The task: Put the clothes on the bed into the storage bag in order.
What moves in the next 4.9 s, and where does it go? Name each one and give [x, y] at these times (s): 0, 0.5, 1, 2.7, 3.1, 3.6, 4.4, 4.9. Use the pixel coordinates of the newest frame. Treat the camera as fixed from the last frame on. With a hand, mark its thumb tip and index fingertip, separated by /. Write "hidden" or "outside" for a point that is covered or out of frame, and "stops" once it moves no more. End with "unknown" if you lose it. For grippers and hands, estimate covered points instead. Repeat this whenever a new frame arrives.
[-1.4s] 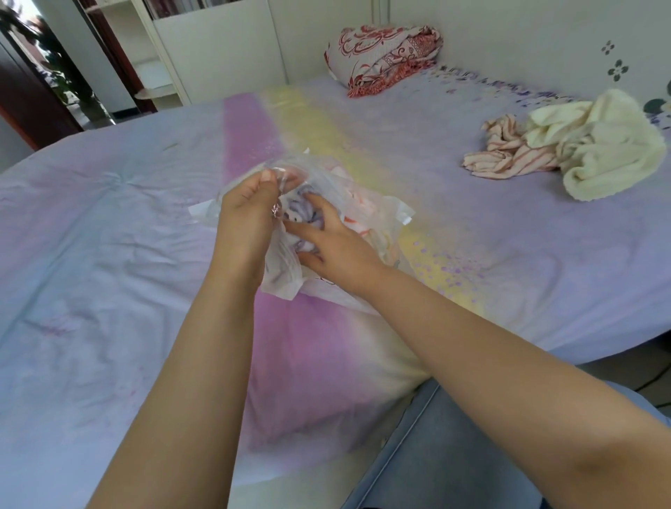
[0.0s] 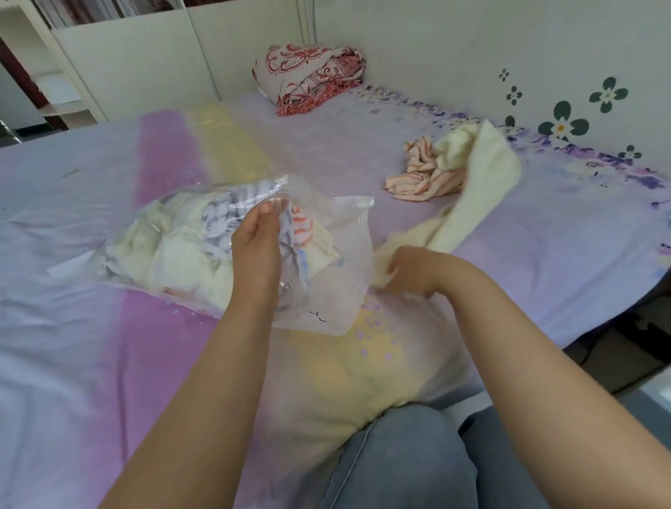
translucent cartoon-print storage bag: [231, 252] [215, 255] [206, 263] [182, 297] [179, 296] [175, 290] [235, 252] [238, 244]
cream garment: [467, 194] [420, 226] [393, 367] [229, 248] [235, 252] [231, 235] [251, 224] [251, 224]
left hand: [269, 209]/[289, 202] [257, 215]/[275, 205] [244, 220]/[265, 210] [176, 272]/[196, 248] [153, 260]/[178, 238] [137, 240]/[166, 217] [276, 206]/[283, 194] [298, 214]/[304, 202]
right hand: [386, 286]/[387, 280] [406, 238]/[454, 201] [371, 316]/[356, 284] [177, 278]/[178, 267] [180, 313]/[150, 286] [170, 270]/[137, 273] [391, 252]/[387, 233] [398, 216]/[411, 206]

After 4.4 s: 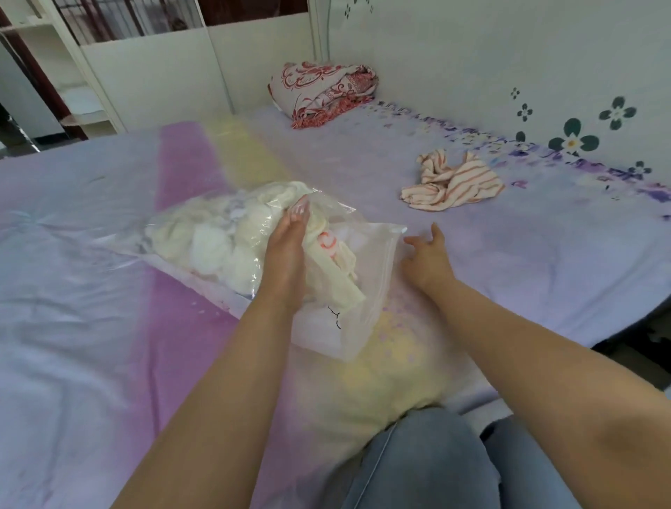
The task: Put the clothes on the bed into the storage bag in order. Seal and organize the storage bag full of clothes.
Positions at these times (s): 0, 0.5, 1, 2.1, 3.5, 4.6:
translucent cartoon-print storage bag: [267, 255] [267, 247] [260, 258] [240, 281] [218, 296] [195, 239]
orange-striped garment: [452, 183] [452, 183] [432, 246] [336, 304] [226, 313] [209, 247]
left hand: [306, 212]/[314, 201] [323, 220]/[330, 209] [315, 226]/[325, 210] [274, 258]/[291, 238] [211, 360]/[198, 411] [106, 328]/outside
right hand: [410, 259]/[405, 241] [415, 225]/[427, 215] [420, 307]/[407, 312] [326, 310]/[343, 269] [236, 334]/[230, 343] [237, 293]/[216, 281]

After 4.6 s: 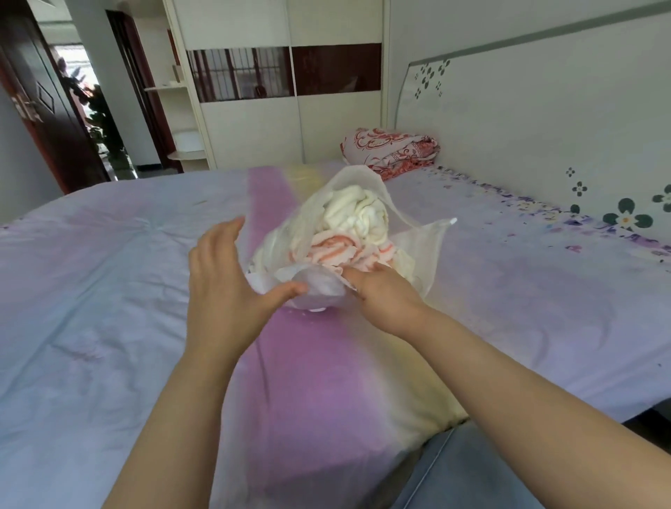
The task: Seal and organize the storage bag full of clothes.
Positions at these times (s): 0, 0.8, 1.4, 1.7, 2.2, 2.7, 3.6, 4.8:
translucent cartoon-print storage bag: [346, 241] [315, 189] [348, 243] [346, 205] [337, 236] [341, 233] [342, 238] [347, 235]
left hand: [305, 281]/[252, 230] outside [253, 57]/[263, 63] outside [206, 74]/[219, 64] outside [480, 18]/[458, 22] [330, 18]/[330, 18]
right hand: [354, 286]/[339, 277] [372, 49]/[380, 52] [456, 45]/[445, 89] outside [478, 36]/[468, 38] [479, 16]/[467, 33] [486, 25]/[477, 48] [378, 32]/[391, 38]

